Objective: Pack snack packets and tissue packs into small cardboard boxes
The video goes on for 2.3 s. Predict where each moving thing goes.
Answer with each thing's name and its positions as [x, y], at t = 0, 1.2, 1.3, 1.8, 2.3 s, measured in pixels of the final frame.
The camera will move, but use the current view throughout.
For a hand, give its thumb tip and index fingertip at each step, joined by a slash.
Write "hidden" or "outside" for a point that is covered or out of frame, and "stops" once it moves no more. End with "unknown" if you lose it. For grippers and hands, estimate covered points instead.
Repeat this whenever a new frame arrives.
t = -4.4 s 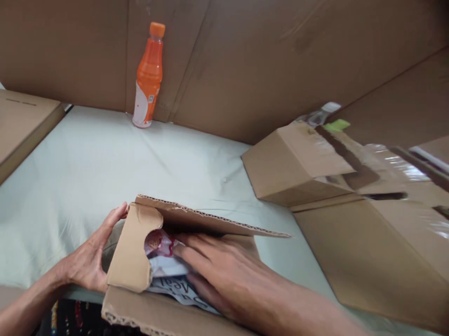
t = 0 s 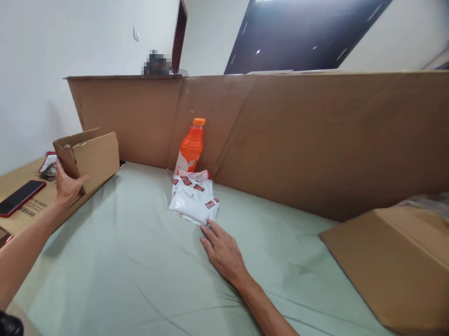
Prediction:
small cardboard box: [90, 163] [138, 159] stops
small cardboard box: [393, 266] outside outside outside outside
left hand: [85, 164]/[70, 156] [160, 282]/[175, 259] [159, 282]/[172, 257] outside/[170, 248] outside/[171, 280]

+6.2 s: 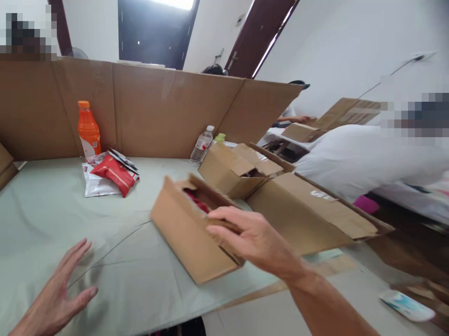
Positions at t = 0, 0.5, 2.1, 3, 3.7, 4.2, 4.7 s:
small cardboard box: [196, 229] [108, 260] [120, 251] [114, 261] [114, 270] [113, 270] [114, 259]
bunch of Super Meal and red snack packets: [198, 203] [198, 203] [193, 149] [146, 170] stops
white snack packet: hidden [117, 282] [117, 282] [117, 282] [109, 267] [105, 268] [109, 270]
left hand: [89, 281]/[87, 245] [63, 316]/[65, 228] [77, 309]/[70, 233] [73, 310]/[70, 234] [83, 311]/[71, 236] [84, 307]/[66, 239] [87, 303]/[64, 240]
right hand: [208, 225]/[205, 227] [137, 269]/[128, 274] [178, 150]/[186, 156] unknown

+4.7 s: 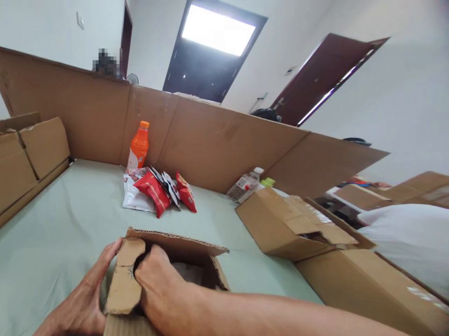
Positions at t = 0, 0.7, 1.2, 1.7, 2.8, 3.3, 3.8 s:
small cardboard box: [168, 285] [170, 290] [132, 259] [71, 183] hidden hidden hidden
small cardboard box: [372, 289] [372, 289] [372, 289] [372, 289] [372, 289] [434, 302] outside
white snack packet: [154, 292] [172, 302] [183, 178] [175, 178] stops
left hand: [124, 321]/[113, 243] [126, 331]/[116, 239] [86, 290]/[64, 228] [69, 203]/[18, 182] unknown

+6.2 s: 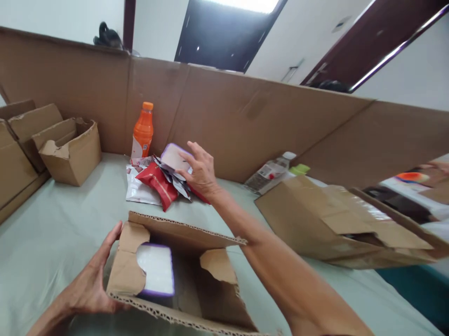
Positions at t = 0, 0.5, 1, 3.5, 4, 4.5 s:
small cardboard box: [179, 275] [173, 278] [181, 275] hidden hidden [51, 198]
small cardboard box: [309, 219] [309, 219] [309, 219] [309, 219] [302, 220] [294, 221]
purple tissue pack: [156, 270] [156, 270] [185, 260] [200, 172] stops
right hand: [180, 168]/[178, 157] [192, 300]/[162, 261] [202, 279]/[174, 228] [357, 218]/[393, 204] unknown

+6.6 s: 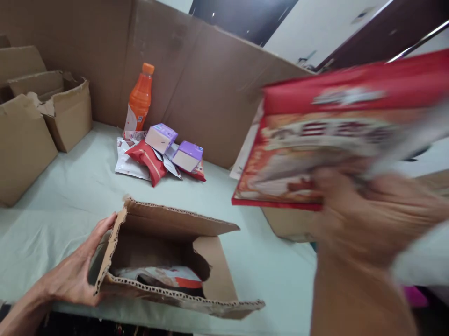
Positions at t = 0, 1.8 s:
small cardboard box: [172, 261] [183, 290]
white packet with red print: [165, 278] [224, 237]
left hand: [110, 289]/[113, 217] [114, 306]/[117, 220]

